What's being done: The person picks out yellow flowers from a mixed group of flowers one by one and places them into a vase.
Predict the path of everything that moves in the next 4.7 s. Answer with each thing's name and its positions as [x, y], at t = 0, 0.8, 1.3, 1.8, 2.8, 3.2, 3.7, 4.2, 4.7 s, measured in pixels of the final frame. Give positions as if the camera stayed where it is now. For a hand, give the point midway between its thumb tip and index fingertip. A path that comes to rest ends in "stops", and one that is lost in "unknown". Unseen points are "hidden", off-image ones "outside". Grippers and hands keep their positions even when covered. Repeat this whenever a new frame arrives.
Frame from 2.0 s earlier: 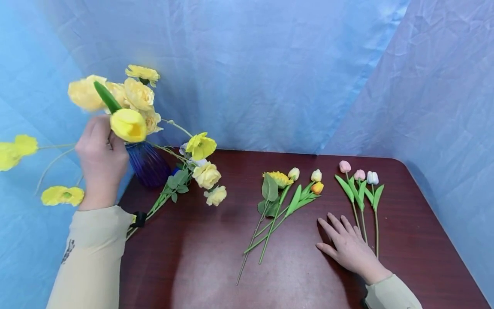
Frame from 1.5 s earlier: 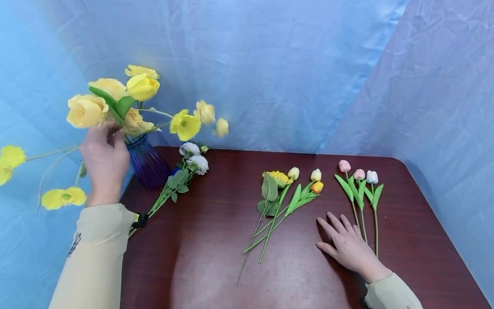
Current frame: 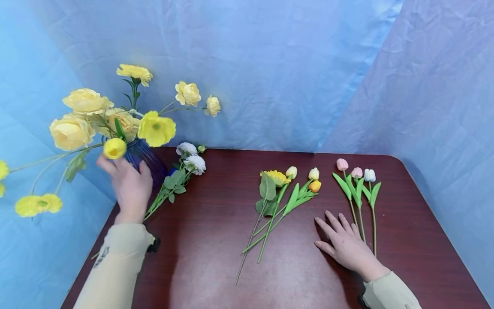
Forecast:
sunflower: [268, 192] [268, 192] [267, 192] [262, 188] [228, 153] [224, 147] [213, 132] [166, 100] [144, 115]
left hand: [134, 153] [247, 217] [256, 224] [242, 218] [188, 152] [186, 144] [174, 133] [146, 123] [134, 136]

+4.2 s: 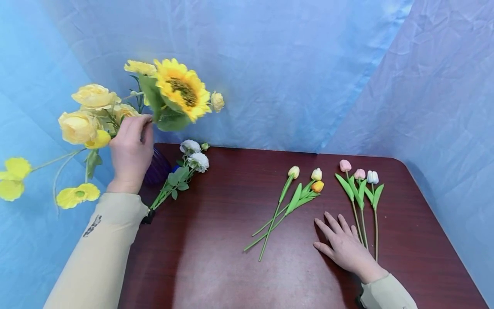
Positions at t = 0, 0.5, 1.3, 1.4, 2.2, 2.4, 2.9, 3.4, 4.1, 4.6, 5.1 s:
sunflower: [172, 97] [151, 111] [145, 109] stops
pale yellow tulip: [280, 200] [280, 200] [280, 200] [280, 200] [279, 201] [277, 203] [262, 206] [256, 205] [255, 202] [244, 193] [229, 159]
cream tulip: [297, 199] [297, 199] [297, 199] [297, 199] [297, 199] [297, 199] [274, 199] [268, 198] stops
orange-yellow tulip: [299, 204] [299, 204] [299, 204] [299, 204] [299, 204] [303, 200] [277, 212] stops
left hand: [152, 120] [140, 133] [198, 180] [209, 186] [263, 249] [258, 248] [242, 247] [241, 234] [247, 208] [234, 202] [211, 162]

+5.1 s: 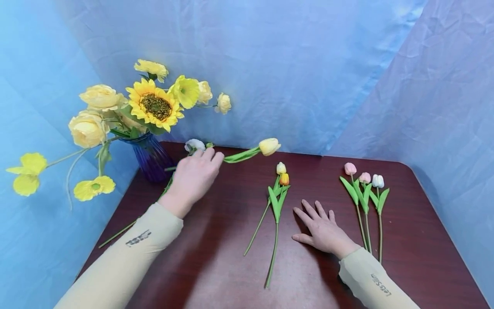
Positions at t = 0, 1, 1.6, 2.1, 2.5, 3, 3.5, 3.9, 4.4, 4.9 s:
pale yellow tulip: [233, 159] [199, 141] [134, 95] [116, 116] [118, 122] stops
cream tulip: [270, 199] [270, 199] [270, 199] [270, 199] [270, 199] [270, 199] [270, 199] [266, 196] [257, 192] [258, 183]
left hand: [216, 161] [178, 137] [135, 121] [133, 137] [152, 163] [229, 206] [262, 218] [254, 214] [247, 210] [246, 205]
right hand: [295, 222] [296, 221] [303, 223] [317, 225] [323, 227] stops

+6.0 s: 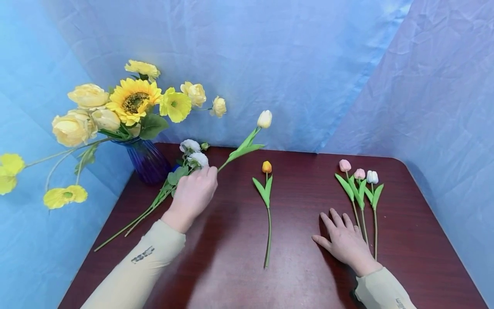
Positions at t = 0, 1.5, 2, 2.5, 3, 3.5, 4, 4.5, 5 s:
cream tulip: [235, 154] [150, 102] [117, 115] [113, 122] stops
orange-yellow tulip: [268, 202] [268, 202] [268, 202] [268, 202] [268, 202] [268, 202] [264, 207] [251, 199] [230, 172]
left hand: [212, 176] [140, 129] [134, 139] [155, 160] [240, 196] [268, 218] [261, 215] [244, 208] [215, 181]

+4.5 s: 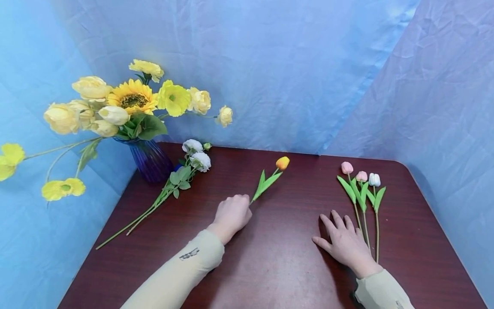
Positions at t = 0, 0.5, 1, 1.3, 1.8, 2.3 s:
orange-yellow tulip: [257, 194] [237, 167] [209, 145] [199, 138] [153, 100] hidden
left hand: [245, 208] [217, 179] [186, 150] [177, 139] [150, 122] unknown

